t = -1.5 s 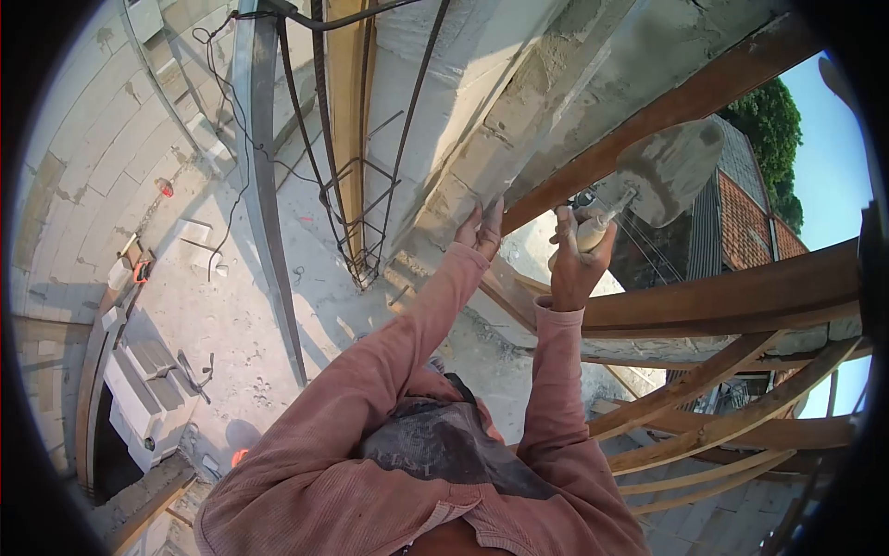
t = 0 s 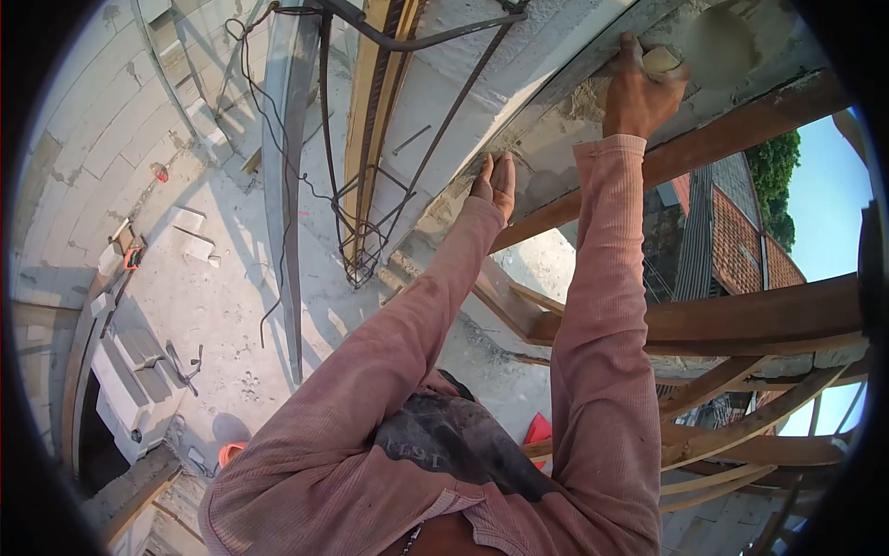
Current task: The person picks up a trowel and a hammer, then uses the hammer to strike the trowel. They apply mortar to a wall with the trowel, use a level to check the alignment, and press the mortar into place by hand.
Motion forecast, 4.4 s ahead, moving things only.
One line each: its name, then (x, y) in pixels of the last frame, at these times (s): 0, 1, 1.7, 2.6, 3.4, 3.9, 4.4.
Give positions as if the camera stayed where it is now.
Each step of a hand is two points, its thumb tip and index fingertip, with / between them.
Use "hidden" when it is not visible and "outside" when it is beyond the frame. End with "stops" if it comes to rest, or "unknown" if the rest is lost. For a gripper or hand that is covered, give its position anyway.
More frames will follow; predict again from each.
metal masonry trowel with wooden handle: (702, 53) (701, 43) (702, 44) (706, 41) (704, 215) (701, 237) (688, 204)
left hand: (485, 151)/(501, 151) (485, 153)/(498, 155) (491, 154)/(509, 160) (606, 115)/(606, 79) (608, 142)/(611, 79) stops
right hand: (624, 36)/(650, 52) (626, 42)/(656, 59) (632, 42)/(662, 59) (633, 43)/(661, 60) (635, 211)/(635, 226) (632, 238)/(631, 249) (622, 215)/(621, 224)

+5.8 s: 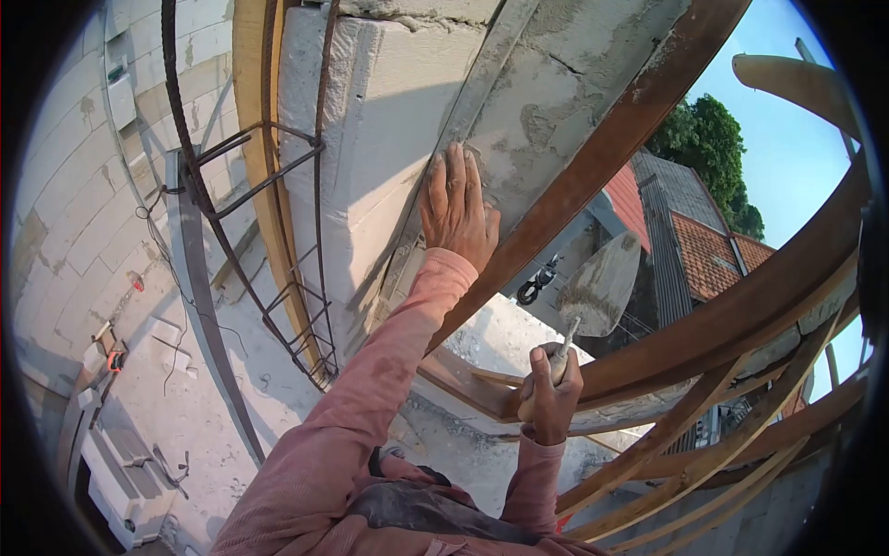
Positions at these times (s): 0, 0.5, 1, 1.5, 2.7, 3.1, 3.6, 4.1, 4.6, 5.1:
metal masonry trowel with wooden handle: (588, 306) (575, 289) (564, 271) (571, 279) (587, 311) (599, 327) (589, 326) (580, 325) (612, 293) (544, 125)
left hand: (484, 208)/(467, 154) (487, 209)/(466, 155) (491, 209)/(466, 154) (495, 209)/(469, 155) (501, 203)/(467, 154) (501, 200)/(469, 157) (491, 191)/(467, 152) (470, 202)/(466, 152) (461, 200)/(454, 155) (445, 197)/(447, 166)
right hand: (538, 349)/(539, 357) (513, 336)/(516, 347) (499, 319)/(508, 332) (504, 326)/(511, 339) (525, 345)/(530, 354) (539, 356)/(541, 365) (532, 355)/(535, 363) (529, 352)/(531, 355) (545, 313)/(550, 311) (481, 148)/(499, 143)

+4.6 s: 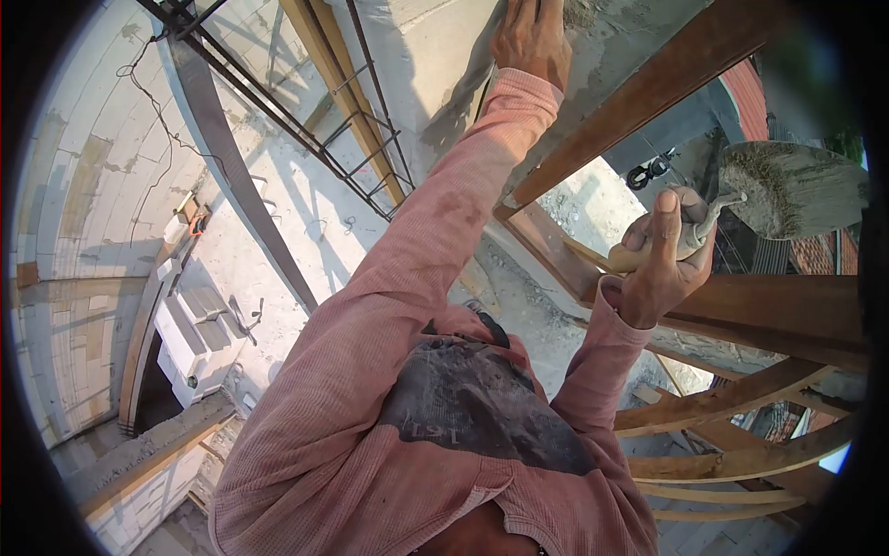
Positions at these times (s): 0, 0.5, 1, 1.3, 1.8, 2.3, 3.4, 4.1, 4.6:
metal masonry trowel with wooden handle: (757, 199) outside outside outside hidden hidden hidden hidden outside
left hand: (569, 22)/outside (551, 20)/outside (565, 35)/outside (409, 303)/(439, 276) (227, 158)/(248, 158) (366, 40)/(414, 50) (378, 59)/(421, 81) (215, 103)/(238, 90) (136, 238)/(147, 207)
right hand: (668, 189)/(674, 190) outside outside outside outside outside (601, 16)/(619, 17) outside outside

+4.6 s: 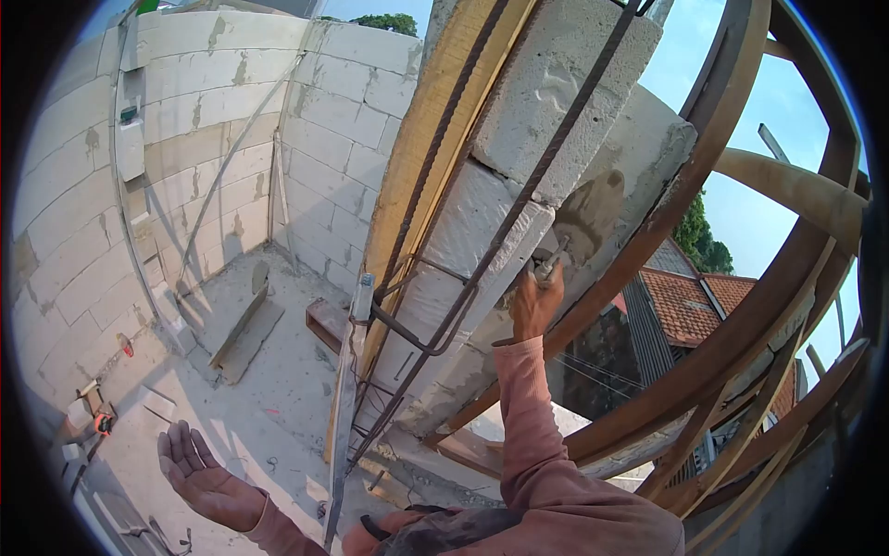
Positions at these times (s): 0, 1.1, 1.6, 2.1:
left hand: (163, 472)/(160, 435) (477, 312)/(484, 309) (488, 293)/(499, 295) (484, 288)/(501, 289)

